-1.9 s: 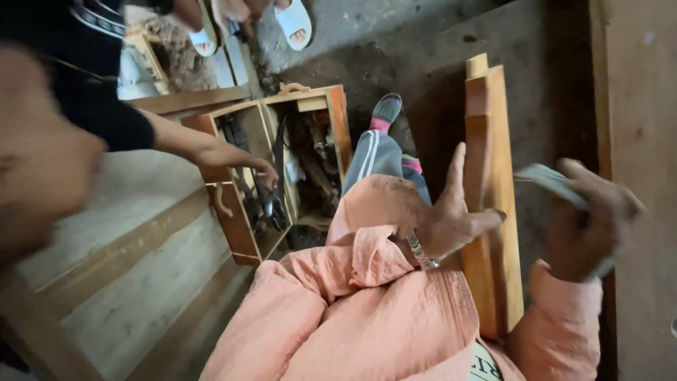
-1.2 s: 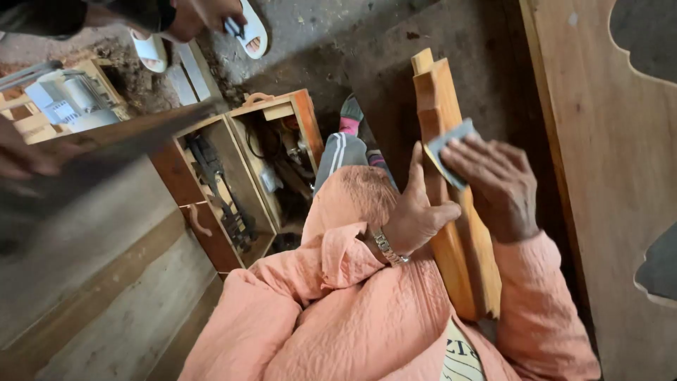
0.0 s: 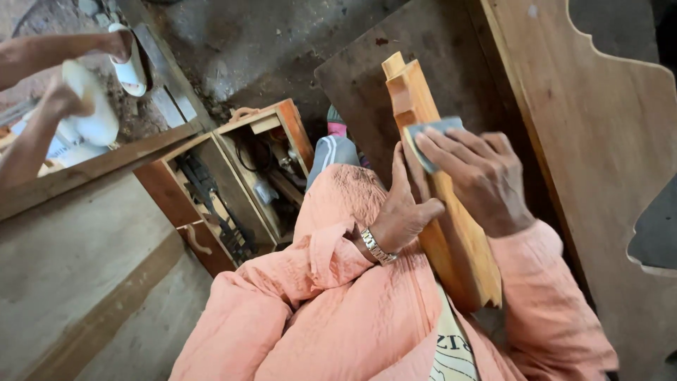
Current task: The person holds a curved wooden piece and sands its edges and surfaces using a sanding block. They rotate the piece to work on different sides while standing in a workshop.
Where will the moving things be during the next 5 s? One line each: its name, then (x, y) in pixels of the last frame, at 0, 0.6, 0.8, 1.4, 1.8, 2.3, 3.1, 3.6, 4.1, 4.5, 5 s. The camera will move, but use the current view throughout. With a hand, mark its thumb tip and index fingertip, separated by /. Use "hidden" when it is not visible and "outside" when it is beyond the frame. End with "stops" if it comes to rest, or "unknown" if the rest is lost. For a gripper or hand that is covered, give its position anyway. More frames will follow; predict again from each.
curved orange wooden piece: (442, 190) (438, 193) (444, 189) (444, 183) (451, 194) (445, 192) (464, 207) (470, 209) (482, 211) stops
folded gray sandpaper: (432, 141) (419, 116) (431, 143) (463, 151) (462, 169) (365, 37) (432, 143) (424, 124) (470, 152) (469, 152) (441, 45)
left hand: (444, 204)/(403, 140) (447, 202)/(403, 137) (457, 199)/(411, 132) (446, 186)/(394, 119) (445, 177)/(443, 148) (359, 50)/(339, 55) (422, 155)/(445, 147) (394, 115)/(426, 105) (471, 174)/(467, 156) (469, 171)/(461, 154) (445, 58)/(429, 43)
right hand: (448, 150)/(416, 140) (417, 131)/(393, 123) (442, 154)/(414, 149) (468, 157)/(477, 142) (454, 175)/(469, 154) (476, 313)/(489, 271) (457, 288)/(499, 267) (467, 280)/(507, 267) (481, 271)/(517, 271) stops

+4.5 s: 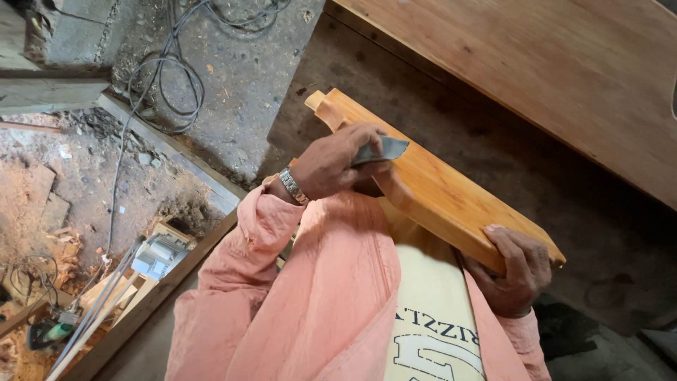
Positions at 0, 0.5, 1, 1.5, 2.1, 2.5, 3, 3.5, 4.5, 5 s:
folded gray sandpaper: (381, 150) (304, 88) (324, 96) (342, 97) (330, 92) (345, 100) (322, 79) (336, 94) (374, 123) (363, 107)
left hand: (387, 167)/(377, 155) (309, 97)/(297, 91) (329, 97)/(319, 102) (352, 103)/(336, 104) (340, 95)/(327, 98) (352, 104)/(340, 104) (331, 84)/(319, 86) (336, 100)/(335, 98) (371, 132)/(376, 125) (369, 124)/(352, 118)

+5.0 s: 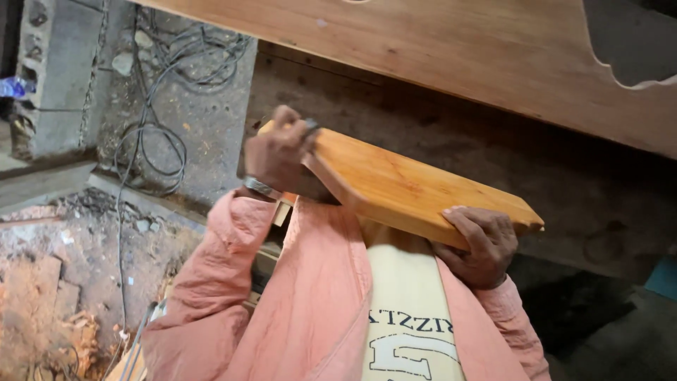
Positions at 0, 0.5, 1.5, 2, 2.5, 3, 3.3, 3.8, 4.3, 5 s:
folded gray sandpaper: (309, 127) (315, 136) (314, 127) (296, 115) (317, 123) (313, 123) (288, 114) (304, 117) (321, 121) (276, 116)
left hand: (318, 141)/(301, 139) (321, 136)/(305, 138) (324, 132)/(310, 131) (306, 119)/(292, 117) (329, 130)/(313, 129) (321, 132)/(315, 123) (298, 121)/(284, 120) (307, 130)/(300, 128) (327, 131)/(318, 128) (287, 121)/(274, 126)
right hand: (426, 238)/(443, 214) (454, 226)/(451, 210) (479, 214)/(464, 206) (480, 213)/(464, 209) (476, 212)/(462, 211) (483, 216)/(466, 207) (485, 220)/(467, 210) (486, 214)/(468, 204) (491, 210)/(471, 204) (480, 214)/(466, 206)

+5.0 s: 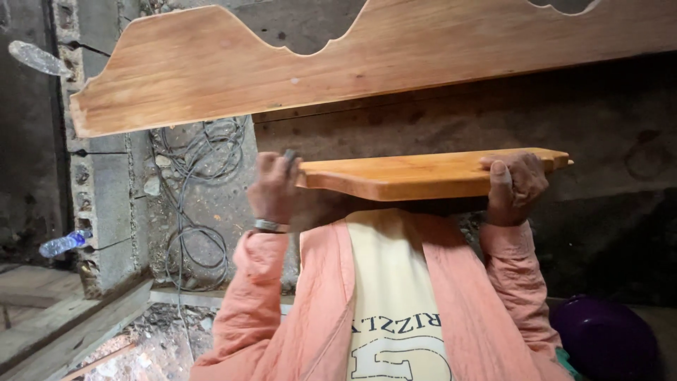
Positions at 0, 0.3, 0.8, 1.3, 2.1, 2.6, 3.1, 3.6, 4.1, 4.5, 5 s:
folded gray sandpaper: (289, 160) (328, 152) (323, 159) (335, 151) (351, 149) (317, 157) (298, 154) (261, 163) (327, 150) (323, 150) (315, 159)
left hand: (299, 161)/(290, 169) (343, 147)/(330, 153) (329, 164)/(322, 162) (346, 150)/(331, 150) (363, 153)/(347, 156) (327, 158)/(319, 156) (307, 157)/(299, 162) (271, 159)/(263, 165) (336, 146)/(325, 156) (331, 148)/(321, 156) (326, 157)/(317, 161)

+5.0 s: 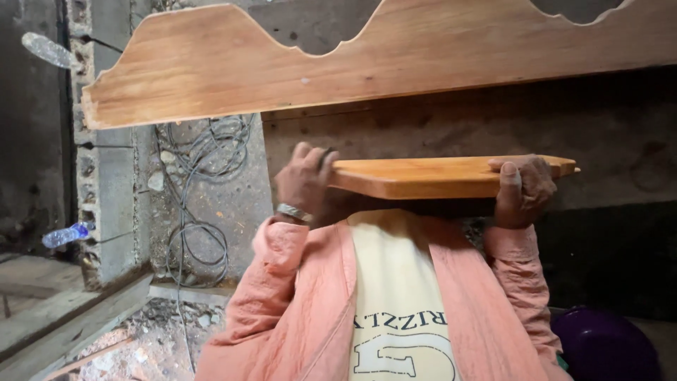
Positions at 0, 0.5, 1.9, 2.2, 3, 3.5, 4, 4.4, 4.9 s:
folded gray sandpaper: (325, 158) (328, 163) (320, 173) (312, 175) (326, 175) (307, 177) (326, 167) (319, 161) (327, 157)
left hand: (335, 156)/(326, 160) (338, 162)/(329, 164) (331, 175)/(322, 172) (318, 176)/(313, 179) (336, 178)/(328, 180) (316, 178)/(307, 181) (335, 167)/(328, 169) (328, 160)/(317, 172) (337, 157)/(323, 166)

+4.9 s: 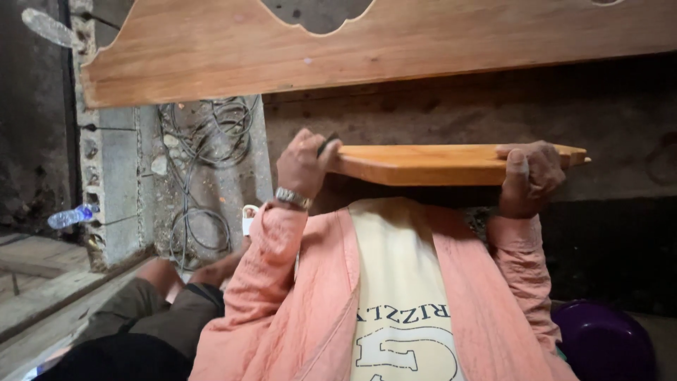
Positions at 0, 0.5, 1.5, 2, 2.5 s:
folded gray sandpaper: (328, 143) (338, 145) (327, 156) (319, 158) (321, 151)
left hand: (338, 143)/(323, 152) (350, 145)/(333, 162) (338, 156)/(331, 159) (325, 160)/(325, 153) (330, 151)/(327, 156)

